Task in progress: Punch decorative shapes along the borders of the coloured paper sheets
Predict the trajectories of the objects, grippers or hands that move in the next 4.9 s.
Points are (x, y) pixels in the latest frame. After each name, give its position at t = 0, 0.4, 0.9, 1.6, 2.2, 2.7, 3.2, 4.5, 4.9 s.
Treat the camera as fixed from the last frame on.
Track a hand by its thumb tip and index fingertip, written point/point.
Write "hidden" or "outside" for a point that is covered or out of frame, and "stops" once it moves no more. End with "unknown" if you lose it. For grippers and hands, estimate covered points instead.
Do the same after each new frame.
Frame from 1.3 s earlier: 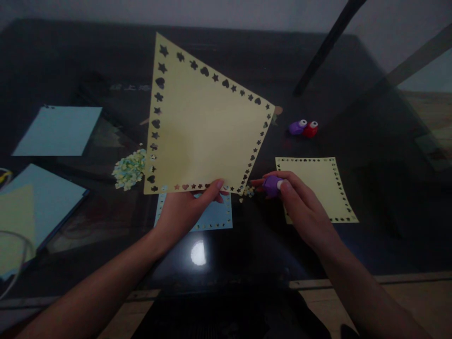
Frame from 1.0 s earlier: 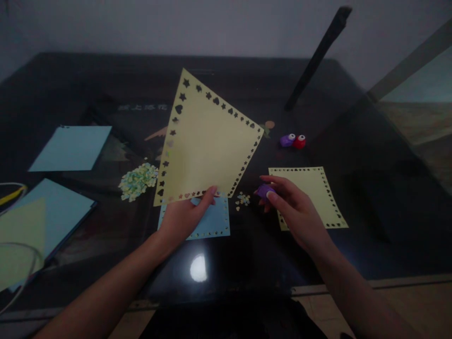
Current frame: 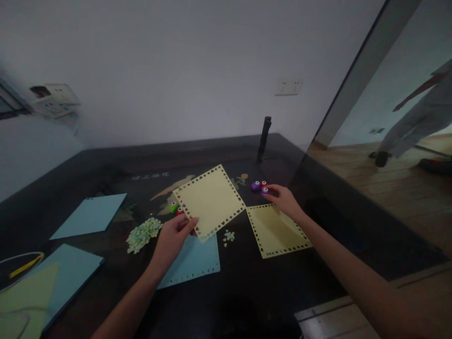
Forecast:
yellow paper sheet with punched border: (210, 201) (233, 216) (253, 206) (253, 206) (266, 209) (278, 225) stops
left hand: (201, 220)/(198, 227) (220, 227)/(220, 224) (239, 213)/(239, 209) (238, 215)/(239, 211) (247, 216)/(238, 195) (261, 233)/(262, 234) (260, 236)/(262, 236) (234, 230)/(237, 226) (173, 222)/(177, 219)
right hand: (263, 196)/(263, 190) (265, 195)/(263, 189) (268, 193)/(263, 188) (269, 184)/(266, 187) (278, 194)/(276, 188) (285, 204)/(288, 205) (284, 207)/(288, 208) (287, 194)/(291, 193) (270, 192)/(273, 194)

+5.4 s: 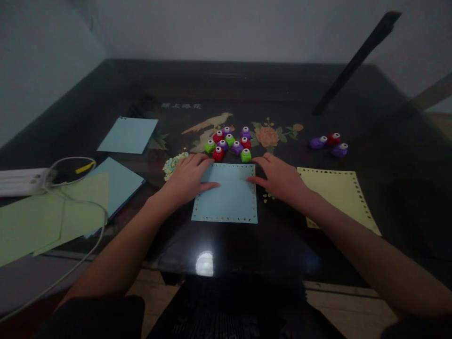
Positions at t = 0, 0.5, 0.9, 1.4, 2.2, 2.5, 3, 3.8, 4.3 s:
blue paper sheet with punched border: (226, 192) (226, 192) (227, 193) (228, 189) (265, 174) (271, 176) (271, 178) (303, 159) (313, 154)
left hand: (217, 183)/(214, 161) (217, 182)/(215, 164) (218, 182)/(216, 165) (211, 158)/(211, 153) (231, 177)/(221, 188) (235, 179)/(228, 189) (238, 184)/(228, 195) (222, 142)/(218, 144) (222, 159)/(215, 152)
right hand: (249, 177)/(253, 164) (252, 176)/(251, 165) (255, 172)/(253, 169) (254, 168)/(256, 166) (296, 172)/(288, 172) (281, 191)/(275, 190) (279, 194)/(276, 193) (302, 180)/(296, 173) (307, 176)/(303, 170)

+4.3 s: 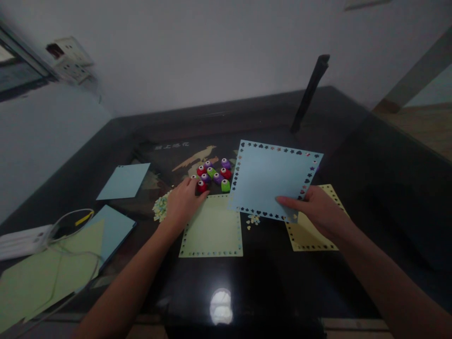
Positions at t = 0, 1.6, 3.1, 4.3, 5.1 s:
blue paper sheet with punched border: (273, 181) (302, 174) (294, 180) stops
red craft punch: (202, 186) (240, 217) stops
left hand: (207, 190)/(200, 185) (249, 226)/(243, 213) (252, 228)/(243, 211) (247, 216)/(246, 214) (246, 217)/(247, 213)
right hand: (277, 199)/(275, 192) (293, 211)/(292, 208) (288, 213)/(297, 220) (287, 213)/(291, 216) (287, 213)/(290, 215)

